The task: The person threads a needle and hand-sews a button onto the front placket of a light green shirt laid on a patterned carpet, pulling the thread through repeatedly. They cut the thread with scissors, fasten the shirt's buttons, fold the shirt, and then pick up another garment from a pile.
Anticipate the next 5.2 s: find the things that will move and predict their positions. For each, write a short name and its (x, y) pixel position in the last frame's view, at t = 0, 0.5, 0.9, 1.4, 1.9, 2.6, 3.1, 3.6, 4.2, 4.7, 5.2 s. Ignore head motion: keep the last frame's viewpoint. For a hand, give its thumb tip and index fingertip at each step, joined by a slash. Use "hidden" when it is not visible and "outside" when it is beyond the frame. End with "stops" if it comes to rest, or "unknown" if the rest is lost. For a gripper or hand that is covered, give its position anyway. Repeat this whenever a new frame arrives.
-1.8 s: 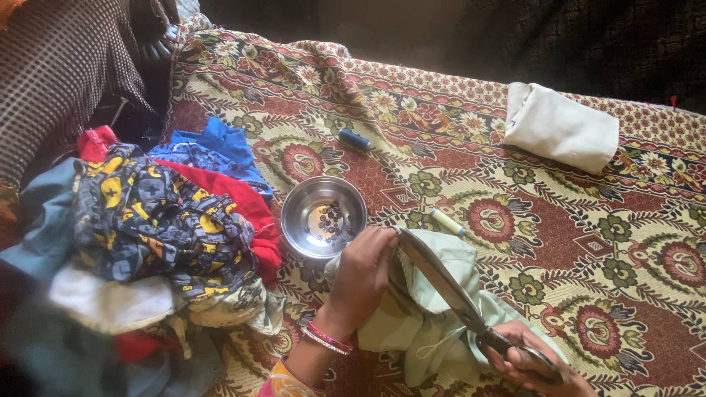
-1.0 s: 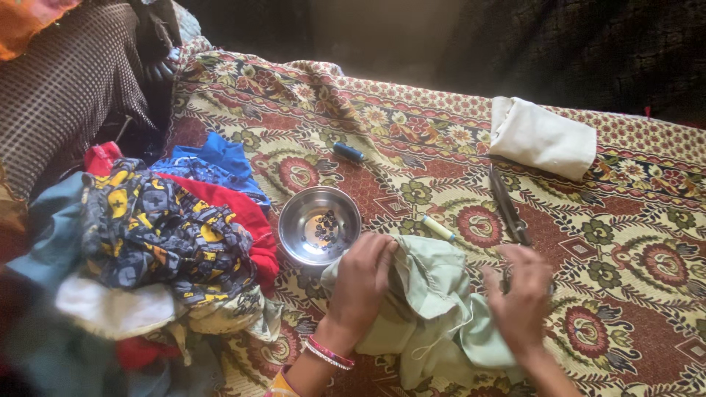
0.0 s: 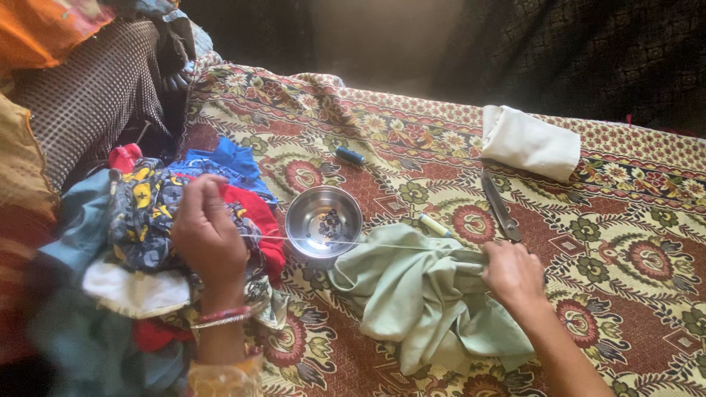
light green shirt: (430, 296) (400, 278) stops
needle with pale thread: (287, 238) (375, 227) (383, 226) (399, 218) (421, 223) (426, 235) (411, 221) (416, 225) (417, 221) (401, 166) (356, 198)
pale green thread spool: (435, 226) (435, 226) (435, 226) (435, 226) (435, 226) (435, 226) (435, 226) (435, 226) (435, 226) (435, 226) (419, 205)
left hand: (207, 184)/(220, 184) (368, 235)/(376, 235) (371, 228)/(372, 225) (392, 220)/(389, 217) (415, 229)/(409, 214) (416, 236)/(414, 228) (405, 229)/(404, 222) (406, 225)/(405, 221) (399, 221)/(404, 218) (291, 184)/(297, 185) (303, 199)/(277, 175)
right hand: (494, 263)/(491, 257) (387, 236)/(379, 214) (389, 227)/(388, 221) (406, 218)/(400, 203) (416, 216)/(423, 221) (414, 214)/(435, 228) (417, 227)/(406, 213) (417, 227)/(417, 220) (430, 220)/(428, 219) (536, 147)/(546, 141) (382, 201)/(377, 189)

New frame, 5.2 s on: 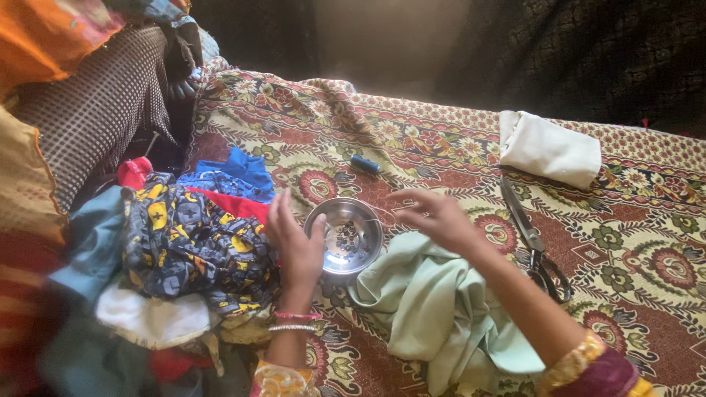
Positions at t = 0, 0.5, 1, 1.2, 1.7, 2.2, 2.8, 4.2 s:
light green shirt: (441, 309) (446, 294) (423, 300) (420, 292) (419, 295) (419, 295) (488, 319) (603, 264)
large black-handled scissors: (533, 241) (533, 241) (533, 241) (533, 241) (533, 241) (533, 241) (529, 235) (644, 317)
needle with pale thread: (370, 210) (358, 226) (358, 226) (358, 226) (358, 226) (358, 226) (358, 226) hidden
pale green thread spool: (431, 210) (421, 197) (357, 161) (338, 168) hidden hidden hidden hidden
blue thread spool: (365, 164) (365, 164) (339, 163) (331, 162) (337, 186) stops
cream thread spool: hidden hidden (372, 290) (372, 290) (371, 286) (355, 183) (339, 198) (339, 198)
left hand: (320, 214)/(292, 190) (433, 338)/(420, 301) (441, 359)/(434, 343) (449, 348)/(442, 342) (350, 304)/(344, 300) (361, 276)/(350, 265) (426, 335)/(409, 306) (422, 159)/(419, 122)
right hand: (401, 216)/(394, 203) (416, 199)/(425, 200) (365, 167)/(364, 164) (346, 176)/(340, 170) (374, 282)/(380, 277) (360, 192)/(363, 185) (520, 244)/(533, 228) (613, 182)/(637, 143)

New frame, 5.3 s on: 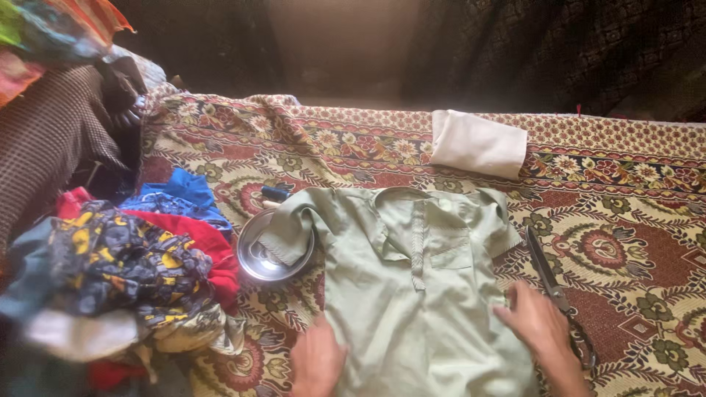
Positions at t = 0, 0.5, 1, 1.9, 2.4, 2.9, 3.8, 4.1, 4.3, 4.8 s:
light green shirt: (414, 292) (408, 249) (405, 199) (410, 198) (406, 197) (398, 204) stops
left hand: (339, 335)/(323, 319) (380, 210)/(382, 212) (401, 214)/(401, 186) (398, 201)/(399, 198) (404, 197)/(400, 195) (408, 194)/(406, 194) stops
right hand: (497, 311)/(511, 299) (423, 207)/(422, 194) (429, 197)/(429, 180) (422, 203)/(424, 199) (420, 198)/(423, 194) (416, 201)/(416, 192) (420, 200)/(419, 195) (421, 198)/(421, 193) (421, 198)/(418, 193) (414, 198)/(416, 196)

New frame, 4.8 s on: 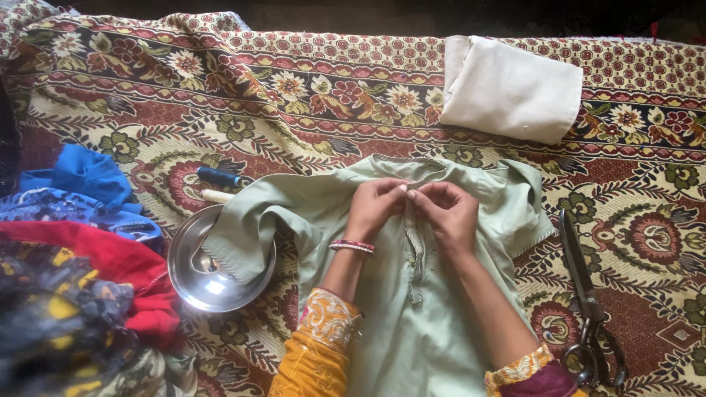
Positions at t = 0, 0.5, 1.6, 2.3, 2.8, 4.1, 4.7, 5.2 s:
left hand: (406, 186)/(411, 185) (407, 189)/(409, 186) (405, 188)/(406, 185) (404, 189)/(385, 185) (394, 211)/(395, 206) (409, 210)/(404, 210) (399, 208)/(400, 200) (403, 209)/(402, 204)
right hand: (416, 196)/(419, 192) (411, 199)/(417, 193) (414, 198)/(418, 197) (418, 190)/(414, 194) (409, 223)/(418, 208) (429, 213)/(419, 208) (411, 215)/(410, 208) (415, 216)/(413, 207)

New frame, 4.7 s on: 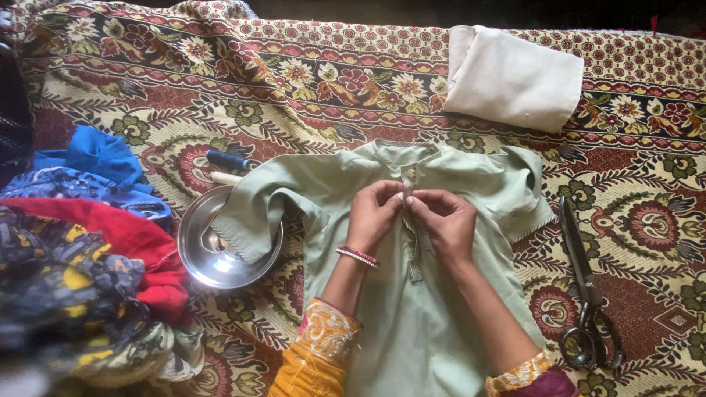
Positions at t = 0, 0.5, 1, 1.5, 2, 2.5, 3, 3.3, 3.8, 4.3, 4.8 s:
left hand: (401, 195)/(402, 187) (404, 196)/(403, 191) (408, 195)/(406, 192) (395, 193)/(392, 187) (401, 192)/(394, 186) (387, 182)/(379, 149) (404, 215)/(399, 211) (406, 210)/(400, 211) (402, 208)/(401, 208) stops
right hand: (412, 201)/(412, 194) (417, 202)/(415, 194) (410, 201)/(414, 194) (408, 203)/(409, 192) (420, 189)/(412, 188) (417, 228)/(446, 192) (414, 218)/(417, 211) (418, 215)/(417, 209) (415, 216)/(411, 209) (411, 218)/(410, 212) (410, 220)/(411, 212)

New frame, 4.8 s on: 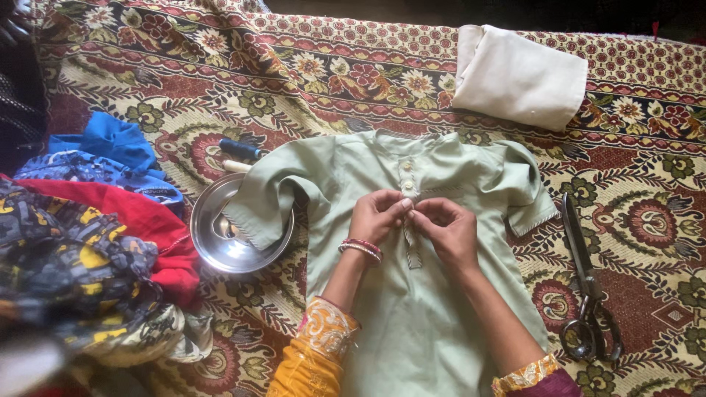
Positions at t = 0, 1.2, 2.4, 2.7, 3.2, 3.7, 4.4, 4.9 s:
light green shirt: (416, 268) (415, 279) (412, 279) (409, 277) (413, 276) (416, 276) (409, 260) (408, 249)
left hand: (406, 203)/(406, 201) (408, 240)/(406, 232) (402, 233)/(400, 233) (401, 235)/(401, 233) (405, 230)/(406, 228) (405, 229)/(392, 216) (445, 318)/(422, 265) (449, 320)/(424, 269)
right hand: (416, 215)/(416, 208) (418, 238)/(421, 232) (416, 242)/(413, 234) (416, 242)/(410, 236) (413, 242)/(414, 234) (415, 236)/(409, 235) (405, 163)/(415, 157) (408, 151)/(416, 137)

